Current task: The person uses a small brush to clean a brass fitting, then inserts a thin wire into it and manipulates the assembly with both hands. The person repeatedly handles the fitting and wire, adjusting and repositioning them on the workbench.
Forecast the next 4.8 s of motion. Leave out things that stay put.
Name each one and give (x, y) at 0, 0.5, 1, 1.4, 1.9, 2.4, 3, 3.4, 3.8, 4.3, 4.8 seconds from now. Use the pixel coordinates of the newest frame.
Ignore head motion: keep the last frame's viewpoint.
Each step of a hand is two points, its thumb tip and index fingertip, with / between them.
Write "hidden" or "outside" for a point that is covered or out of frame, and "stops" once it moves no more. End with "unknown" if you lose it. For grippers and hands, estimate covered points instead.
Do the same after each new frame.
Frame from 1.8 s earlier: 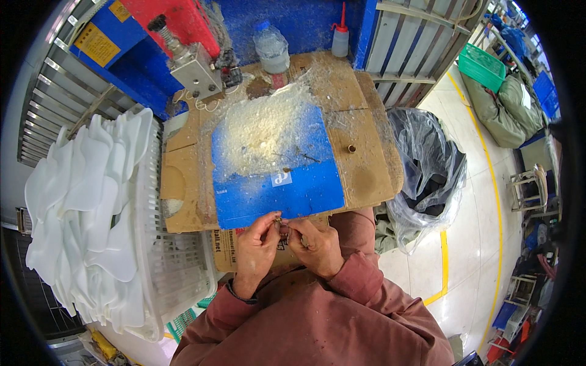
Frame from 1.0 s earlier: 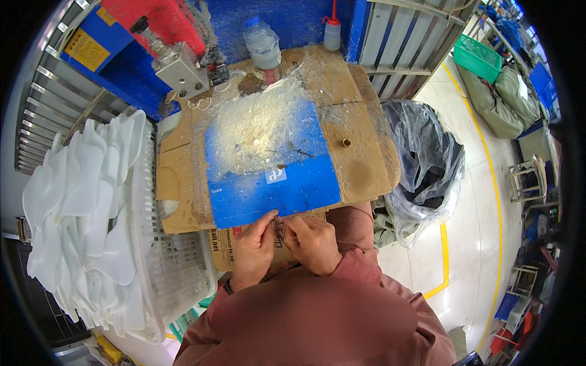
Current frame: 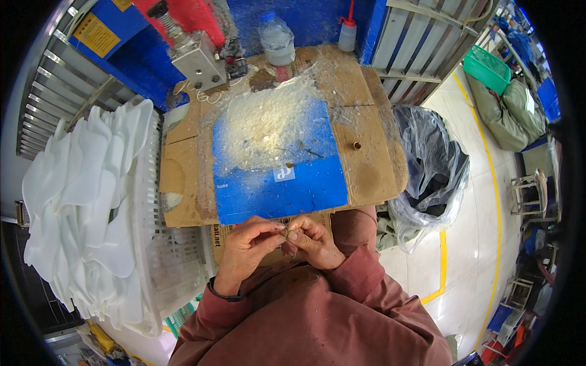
small brass fitting with thin wire: (285, 232) (284, 232) (282, 230) (281, 231) (278, 232) (278, 237) (277, 238) (278, 241) (281, 239) (280, 239) (276, 240)
left hand: (280, 239)/(281, 229) (278, 239)/(279, 227) (274, 236)/(276, 226) (274, 237)/(276, 226) (271, 238)/(273, 228) (271, 242)/(272, 232) (273, 243)/(271, 234) (275, 247)/(276, 234) (276, 247)/(277, 236) (276, 248)/(274, 235) (272, 247)/(271, 237)
right hand: (293, 233)/(289, 237) (292, 234)/(288, 235) (289, 234)/(290, 230) (288, 236)/(287, 235) (287, 239)/(287, 234) (284, 241)/(282, 239) (284, 242)/(282, 242) stops

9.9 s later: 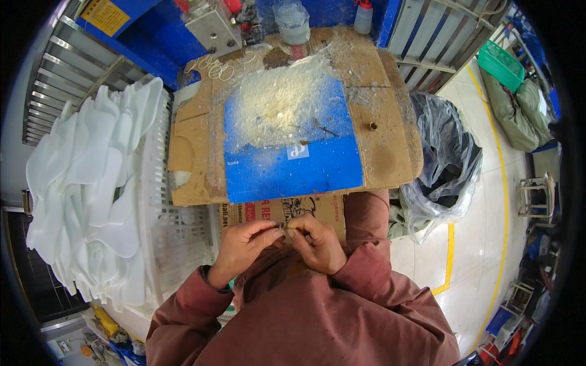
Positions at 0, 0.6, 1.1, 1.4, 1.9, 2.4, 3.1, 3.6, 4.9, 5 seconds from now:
small brass fitting with thin wire: (284, 228) (286, 233) (275, 233) (278, 234) (284, 236) (277, 245) stops
left hand: (276, 236)/(278, 225) (276, 245)/(281, 230) (267, 237)/(270, 235) (254, 234)/(259, 229) (271, 238)/(276, 233) (268, 251)/(273, 237) (271, 253)/(276, 240) (271, 246)/(276, 242) (271, 251)/(272, 236) (271, 250)/(272, 235)
right hand: (292, 233)/(291, 228) (287, 236)/(285, 239) (281, 242)/(278, 231) (274, 237)/(269, 233) (290, 240)/(288, 235) (285, 247)/(282, 246) (286, 245)/(284, 246) (285, 246)/(286, 243) (284, 245)/(282, 245) (284, 245)/(282, 245)

